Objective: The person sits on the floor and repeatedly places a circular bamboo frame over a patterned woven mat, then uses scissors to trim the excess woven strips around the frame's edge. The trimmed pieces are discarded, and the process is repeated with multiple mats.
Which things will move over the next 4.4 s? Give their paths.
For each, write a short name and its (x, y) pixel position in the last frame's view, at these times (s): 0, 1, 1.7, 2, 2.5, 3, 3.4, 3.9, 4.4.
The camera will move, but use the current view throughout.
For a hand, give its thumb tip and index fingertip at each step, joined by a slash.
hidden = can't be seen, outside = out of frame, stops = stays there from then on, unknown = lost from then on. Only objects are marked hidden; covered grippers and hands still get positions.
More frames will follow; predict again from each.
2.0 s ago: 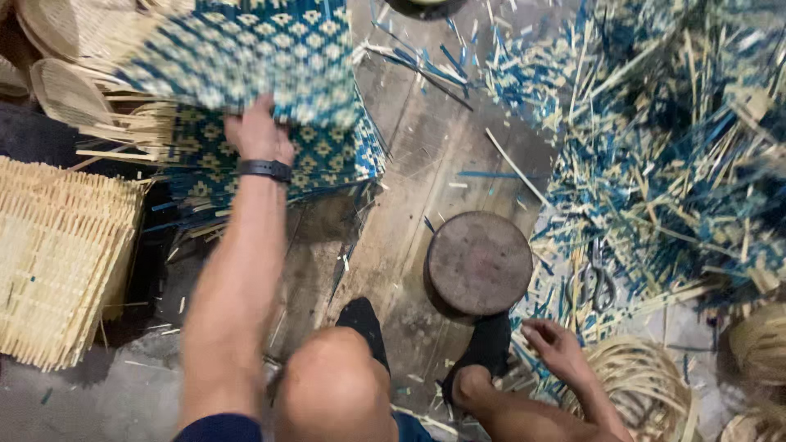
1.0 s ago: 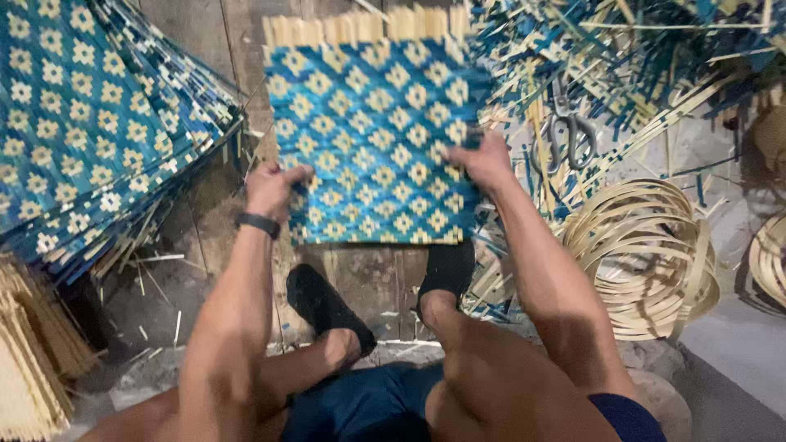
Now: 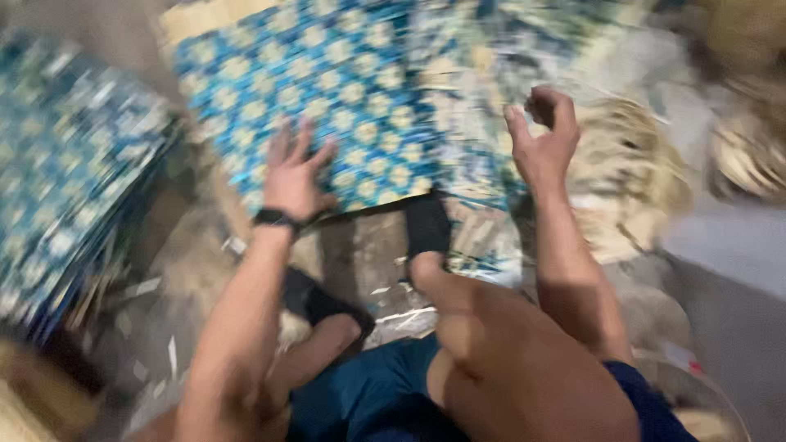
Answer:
thin bamboo hoop: hidden (495, 297) (394, 215) (359, 172) (336, 161) (308, 135) (304, 123) (309, 130) (311, 130)
left hand: (332, 203)/(332, 141) (452, 194)/(454, 163) (287, 163)/(303, 170) (224, 139)/(249, 163) (203, 145)/(222, 174) (234, 150)/(226, 145) (234, 144)/(226, 139) (239, 148)/(228, 142) (245, 149)/(236, 144)
right hand: (509, 111)/(533, 93) (503, 223)/(521, 198) (419, 99)/(430, 71) (494, 84)/(447, 108) (460, 90)/(438, 119) (379, 107)/(382, 91) (372, 99)/(377, 87) (375, 102)/(380, 91) (370, 107)/(378, 93)

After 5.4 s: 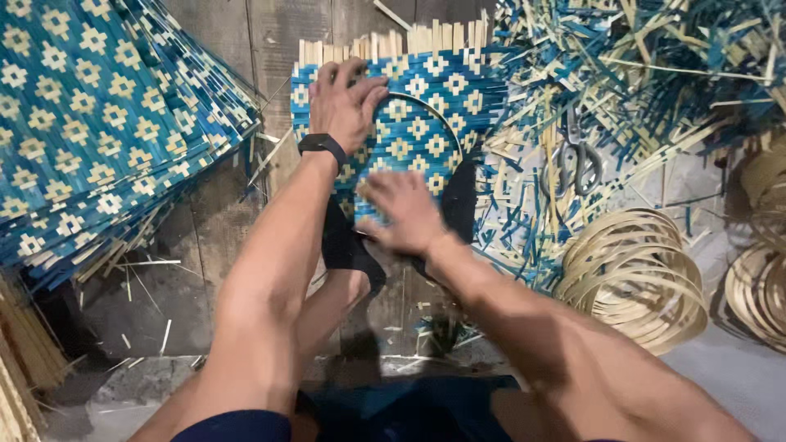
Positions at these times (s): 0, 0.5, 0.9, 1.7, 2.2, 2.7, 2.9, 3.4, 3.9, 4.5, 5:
blue and cream patterned woven mat: (395, 133) (392, 162) (396, 169) (387, 155) (418, 128) (402, 188) (388, 180) (404, 182) (417, 183) (424, 189) (424, 190)
thin bamboo hoop: (395, 166) (393, 179) (395, 177) (393, 167) (411, 122) (390, 187) (380, 188) (393, 173) (407, 174) (420, 182) (422, 185)
round wooden block: hidden hidden hidden hidden hidden (389, 184) (379, 185) (393, 171) (408, 173) (421, 181) (422, 185)
metal scissors: (574, 147) (574, 147) (574, 147) (574, 147) (574, 147) (563, 161) (553, 165) (551, 178) (518, 241) (489, 207) (498, 195)
left hand: (383, 85)/(383, 74) (383, 104)/(369, 116) (384, 96)/(369, 114) (322, 116)/(328, 138) (391, 129)/(346, 107) (363, 236)/(355, 198) (409, 171)/(346, 153) (424, 188)/(367, 131) (441, 182)/(380, 138) (448, 199)/(398, 144) (443, 211)/(409, 145)
right hand: (365, 208)/(359, 166) (415, 108)/(421, 105) (435, 112)/(434, 130) (330, 107)/(360, 108) (700, 197)/(704, 205) (548, 198)/(574, 188) (541, 197)/(569, 183) (547, 202)/(567, 189) (514, 266)/(525, 251) (493, 221)/(503, 211) (499, 202)/(503, 200)

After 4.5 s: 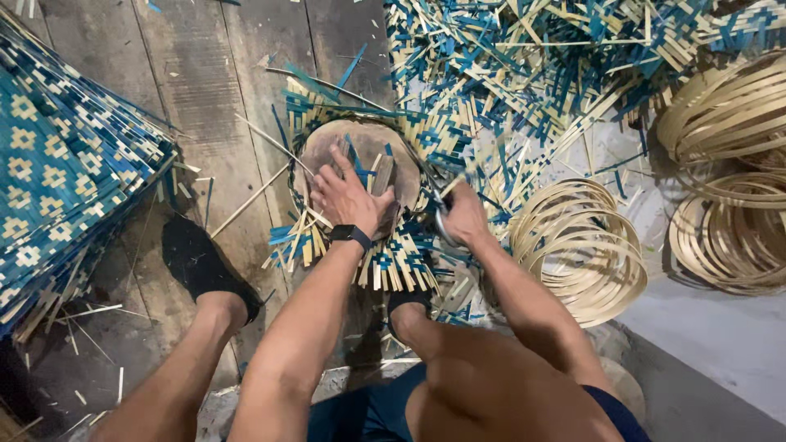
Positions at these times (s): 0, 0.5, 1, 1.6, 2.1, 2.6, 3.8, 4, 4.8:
blue and cream patterned woven mat: (361, 184) (361, 186) (360, 183) (361, 192) (361, 200) (348, 197) (324, 186) (329, 191) (333, 193)
thin bamboo hoop: (360, 179) (363, 182) (361, 178) (366, 191) (368, 198) (357, 197) (332, 197) stops
round wooden block: (360, 178) (363, 182) (361, 178) (367, 190) (369, 199) (359, 199) (332, 198) stops
metal scissors: (436, 194) (443, 181) (438, 173) (449, 168) (426, 162) (406, 148) (400, 154) (423, 157) (395, 150)
left hand: (391, 192)/(330, 146) (389, 204)/(341, 145) (390, 200)/(344, 140) (385, 215)/(366, 147) (374, 222)/(384, 154) (357, 217)/(396, 170) (367, 229)/(348, 166) (358, 240)/(361, 181) (378, 210)/(336, 162)
right hand: (443, 207)/(451, 195) (445, 187)/(450, 185) (449, 193)/(461, 183) (446, 180)/(464, 164) (449, 168)/(455, 158) (435, 160)/(450, 145) (429, 153)/(432, 134) (428, 160)/(441, 147) (453, 125)/(437, 129)

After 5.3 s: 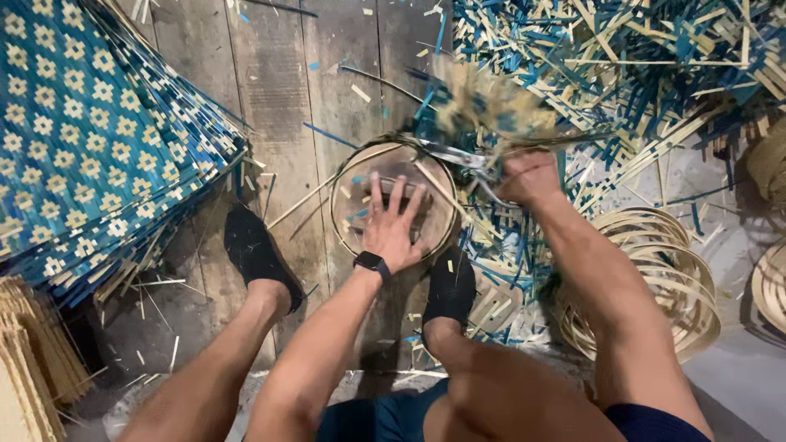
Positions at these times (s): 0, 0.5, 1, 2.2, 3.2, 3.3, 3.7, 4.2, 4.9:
blue and cream patterned woven mat: (393, 203) (395, 207) (394, 205) (407, 210) (399, 218) (397, 218) (400, 218) (400, 190) (434, 192)
thin bamboo hoop: (393, 203) (395, 207) (394, 205) (407, 210) (399, 218) (397, 218) (400, 218) (400, 190) (438, 194)
round wooden block: (393, 203) (395, 207) (395, 206) (407, 210) (402, 219) (400, 219) (400, 218) (400, 190) (454, 232)
metal scissors: (467, 160) (466, 157) (453, 151) (526, 240) (531, 156) stops
left hand: (428, 243)/(425, 184) (405, 256)/(431, 207) (437, 224)/(399, 172) (439, 237)/(418, 182) (424, 159)/(396, 146) (416, 149)/(398, 146) (346, 204)/(334, 206) (382, 249)/(381, 246) (396, 239)/(379, 206)
right hand: (487, 182)/(509, 169) (503, 170)/(515, 155) (487, 152)/(499, 144) (577, 250)/(569, 240) (457, 207)/(462, 210) (456, 209)/(459, 210) (452, 234)/(459, 235) (457, 214)/(461, 214) (451, 204)/(474, 169)

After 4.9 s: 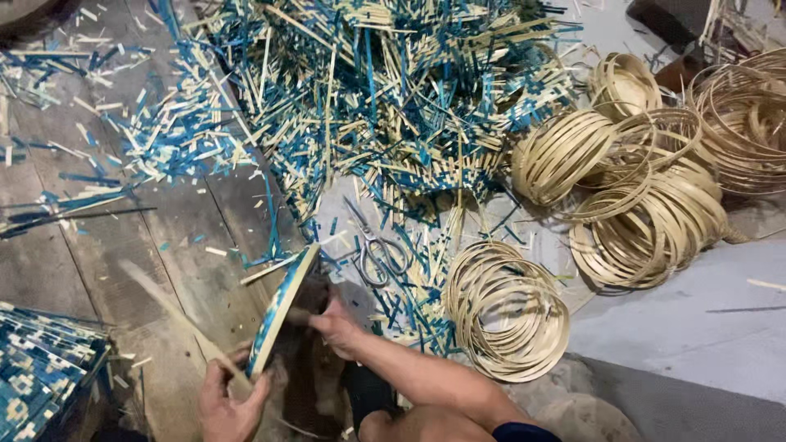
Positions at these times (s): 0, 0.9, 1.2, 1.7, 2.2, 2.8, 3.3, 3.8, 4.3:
blue and cream patterned woven mat: (280, 312) outside outside outside outside outside outside outside hidden
blue and cream woven mat with long fringe: hidden hidden hidden hidden hidden outside outside outside (233, 311)
thin bamboo hoop: (285, 312) outside outside outside outside outside outside outside hidden
round wooden block: (307, 338) (360, 297) (299, 337) (253, 320) (245, 313) (245, 313) (245, 313) (245, 313) hidden
left hand: (265, 371)/(237, 349) (147, 328)/(158, 322) (242, 339)/(257, 344) (143, 377)/(107, 374) (86, 383)/(47, 373) outside outside outside (182, 397)/(170, 383)
right hand: (296, 315)/(310, 277) (403, 287)/(384, 291) (348, 297)/(316, 309) (319, 320)/(323, 317) (340, 323)/(342, 316) (339, 325)/(341, 321) (343, 318)/(344, 315) (346, 316)/(347, 315) (359, 245)/(337, 250)

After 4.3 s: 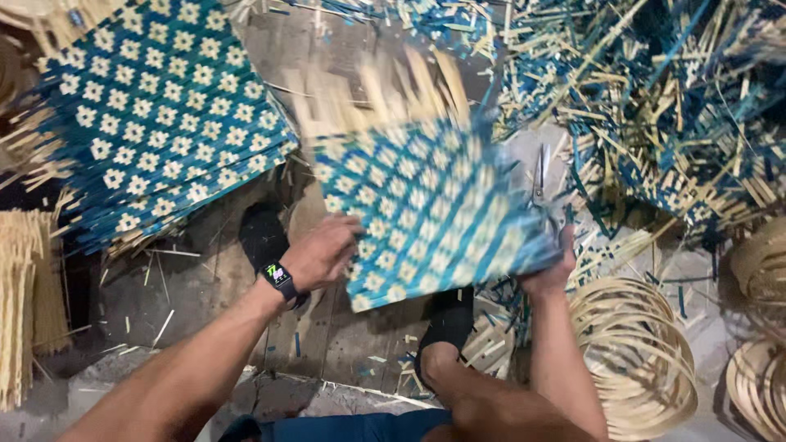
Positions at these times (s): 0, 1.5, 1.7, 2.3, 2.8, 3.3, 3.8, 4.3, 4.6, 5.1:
blue and cream woven mat with long fringe: (424, 209) (422, 183) stops
thin bamboo hoop: hidden hidden hidden (733, 360) (592, 202) (424, 218) (425, 189) (412, 194) stops
stack of bamboo hoops: (624, 356) (624, 356) (642, 343) (683, 330) stops
left hand: (352, 245)/(354, 230) (334, 197)/(311, 172) (312, 191)/(288, 167) (313, 186)/(294, 167) (414, 178)/(449, 181) (323, 166)/(340, 181) (330, 158)/(345, 173) (352, 184)/(347, 173) stops
right hand: (552, 229)/(524, 217) (568, 379)/(620, 373) (566, 347)/(594, 337) (687, 345)/(685, 345) (570, 327)/(572, 313) (550, 181)/(518, 198) (516, 191)/(513, 190) (476, 203)/(481, 184) (473, 204)/(477, 192) (474, 203)/(478, 192)

